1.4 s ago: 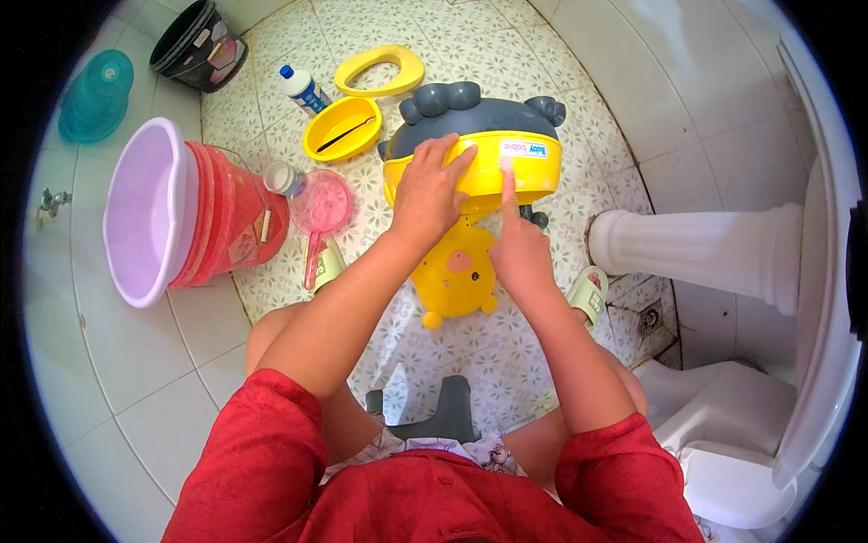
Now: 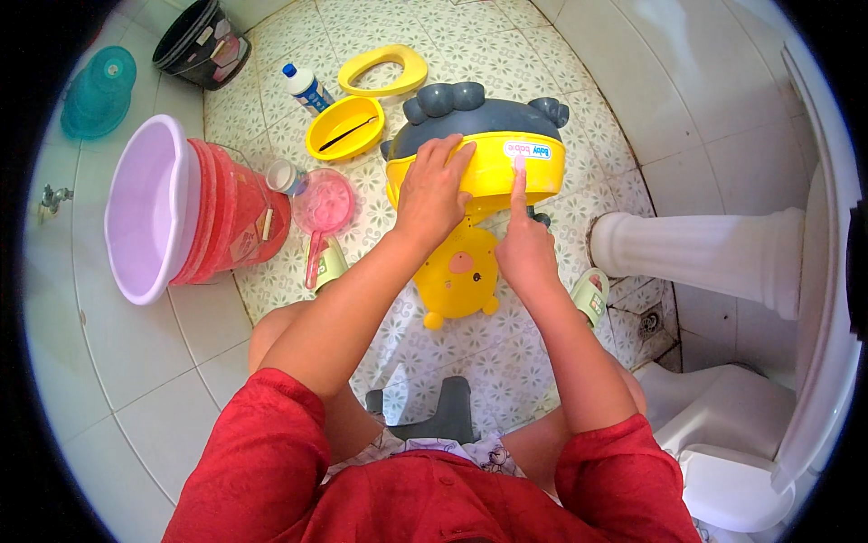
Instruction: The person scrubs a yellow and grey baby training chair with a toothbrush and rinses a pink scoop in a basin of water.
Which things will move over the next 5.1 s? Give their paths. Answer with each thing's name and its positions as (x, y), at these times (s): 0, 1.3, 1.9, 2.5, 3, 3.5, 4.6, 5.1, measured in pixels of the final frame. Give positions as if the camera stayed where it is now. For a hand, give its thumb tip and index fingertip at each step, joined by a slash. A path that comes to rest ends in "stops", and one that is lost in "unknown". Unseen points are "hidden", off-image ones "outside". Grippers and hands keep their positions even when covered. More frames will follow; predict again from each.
pink toothbrush: (518, 198) (520, 195) (522, 195) (519, 196) (487, 202) (495, 195) (518, 193) (522, 189)
right hand: (511, 239)/(525, 163) (498, 252)/(525, 163) (501, 255)/(525, 164) (498, 250)/(524, 165) (492, 250)/(485, 171) (489, 258)/(498, 166) (513, 230)/(518, 162) (503, 245)/(527, 158)

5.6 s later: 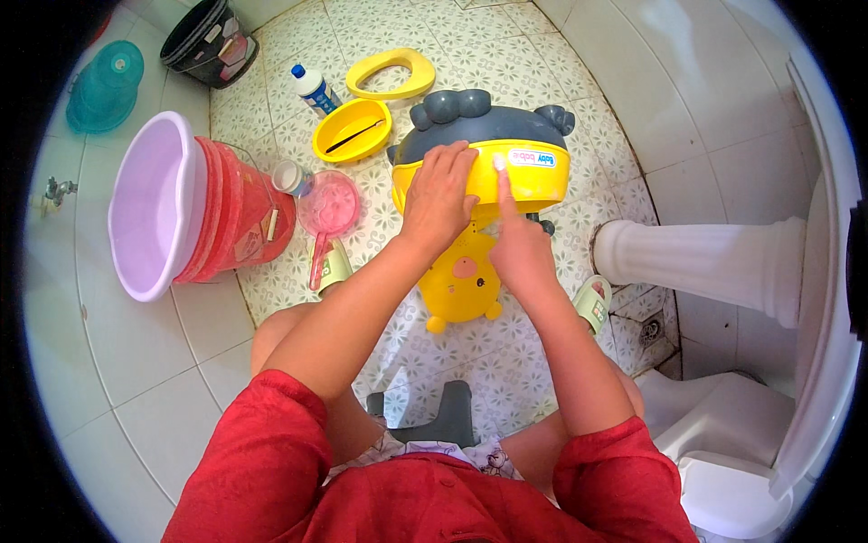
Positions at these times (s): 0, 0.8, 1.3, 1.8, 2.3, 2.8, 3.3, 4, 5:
pink toothbrush: (505, 198) (522, 195) (527, 196) (526, 196) (520, 195) (518, 194) (510, 194) (524, 193) (529, 194)
right hand: (504, 245)/(507, 166) (510, 247)/(524, 166) (507, 254)/(530, 167) (509, 246)/(530, 164) (498, 254)/(524, 165) (508, 237)/(519, 163) (501, 240)/(511, 164) (507, 248)/(526, 163) (519, 234)/(535, 158)

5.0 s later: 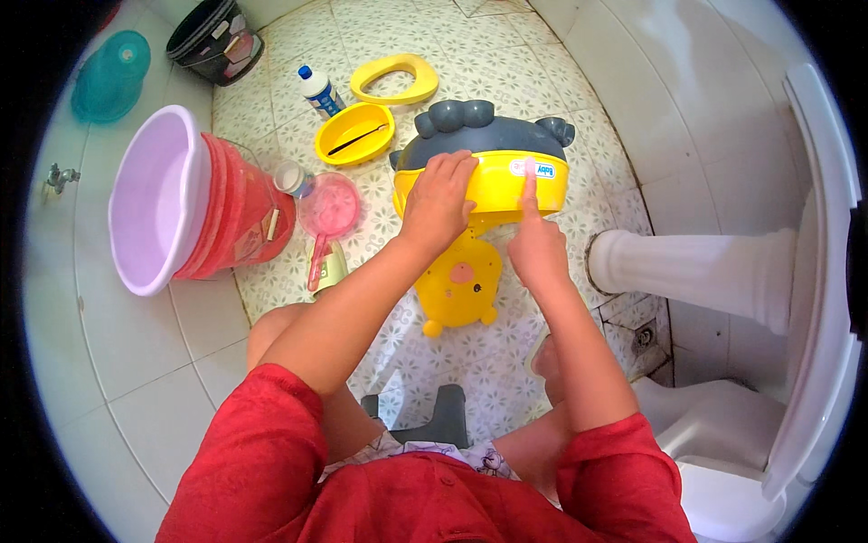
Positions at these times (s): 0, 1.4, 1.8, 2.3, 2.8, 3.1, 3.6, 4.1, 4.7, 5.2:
pink toothbrush: (529, 202) (520, 192) (508, 194) (492, 195) (498, 193) (529, 191) (521, 190) (501, 191) (502, 191) (491, 195)
right hand: (518, 241)/(535, 167) (500, 253)/(524, 160) (496, 250)/(514, 160) (495, 240)/(496, 162) (504, 213)/(498, 150) (508, 238)/(536, 155) (497, 243)/(527, 157) (493, 244)/(507, 156) (492, 252)/(507, 157) (489, 252)/(496, 158)

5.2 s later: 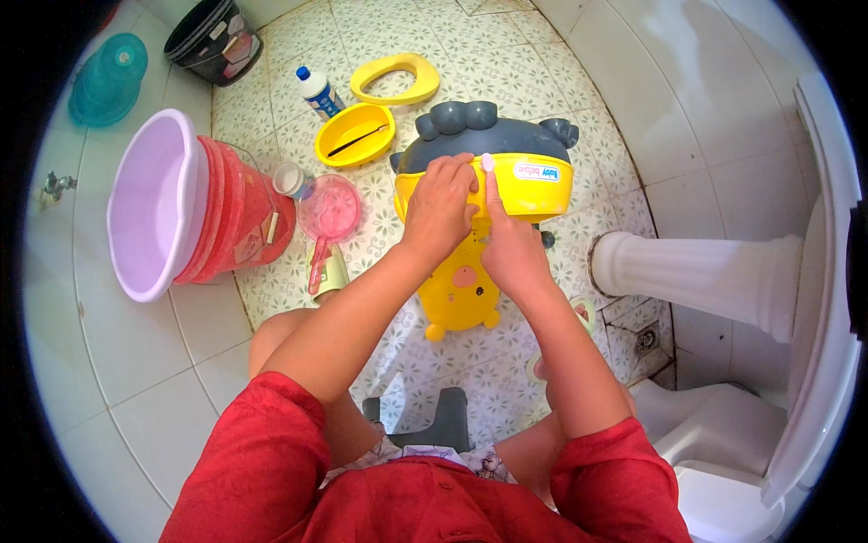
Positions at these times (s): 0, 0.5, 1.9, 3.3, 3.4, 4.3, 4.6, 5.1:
pink toothbrush: (494, 200) (502, 198) (496, 198) (494, 199) (494, 199) (533, 194) (501, 199) (529, 195)
right hand: (491, 258)/(499, 162) (494, 254)/(512, 159) (497, 255)/(498, 165) (495, 249)/(495, 173) (495, 248)/(496, 172) (521, 236)/(539, 161) (498, 263)/(505, 166) (515, 245)/(536, 161)

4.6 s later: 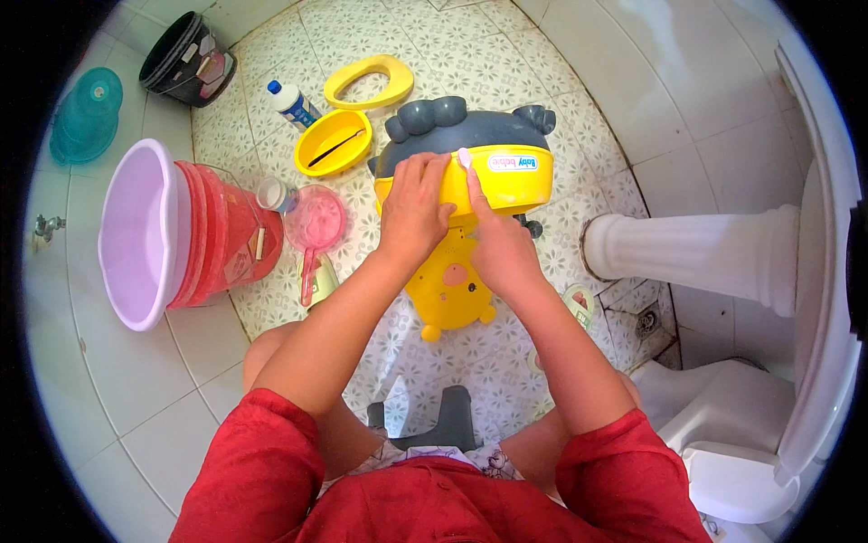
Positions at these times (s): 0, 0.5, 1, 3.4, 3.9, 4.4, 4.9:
pink toothbrush: (477, 194) (506, 187) (509, 186) (480, 194) (510, 189) (481, 194) (485, 193)
right hand: (482, 259)/(479, 160) (497, 240)/(511, 151) (502, 228)/(510, 153) (487, 239)/(478, 161) (495, 236)/(512, 154) (490, 236)/(482, 160) (487, 245)/(488, 161)

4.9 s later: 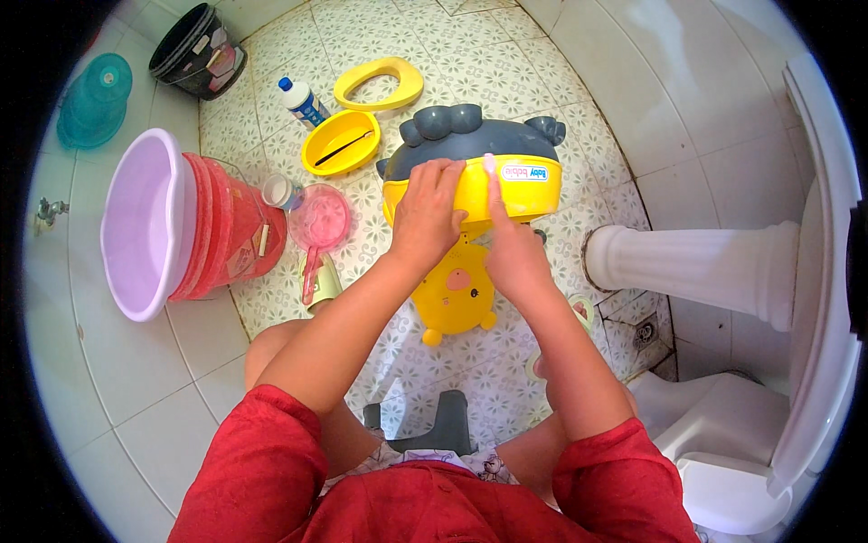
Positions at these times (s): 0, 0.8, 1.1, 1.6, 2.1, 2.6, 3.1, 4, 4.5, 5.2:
yellow and grey baby training chair: (474, 187) (475, 188) (479, 190) (486, 193) (481, 193) (477, 193) (441, 207) (428, 217) (451, 216) (445, 211)
pink toothbrush: (495, 200) (495, 200) (507, 197) (528, 195) (525, 198) (526, 200) (506, 216) (507, 217) (526, 233) (514, 226)
right hand: (494, 251)/(500, 169) (494, 253)/(497, 166) (496, 253)/(513, 161) (525, 230)/(532, 156) (526, 237)/(529, 166) (529, 232)/(526, 159) (507, 238)/(509, 172) (505, 245)/(503, 179) (524, 258)/(517, 206) (515, 256)/(511, 201)

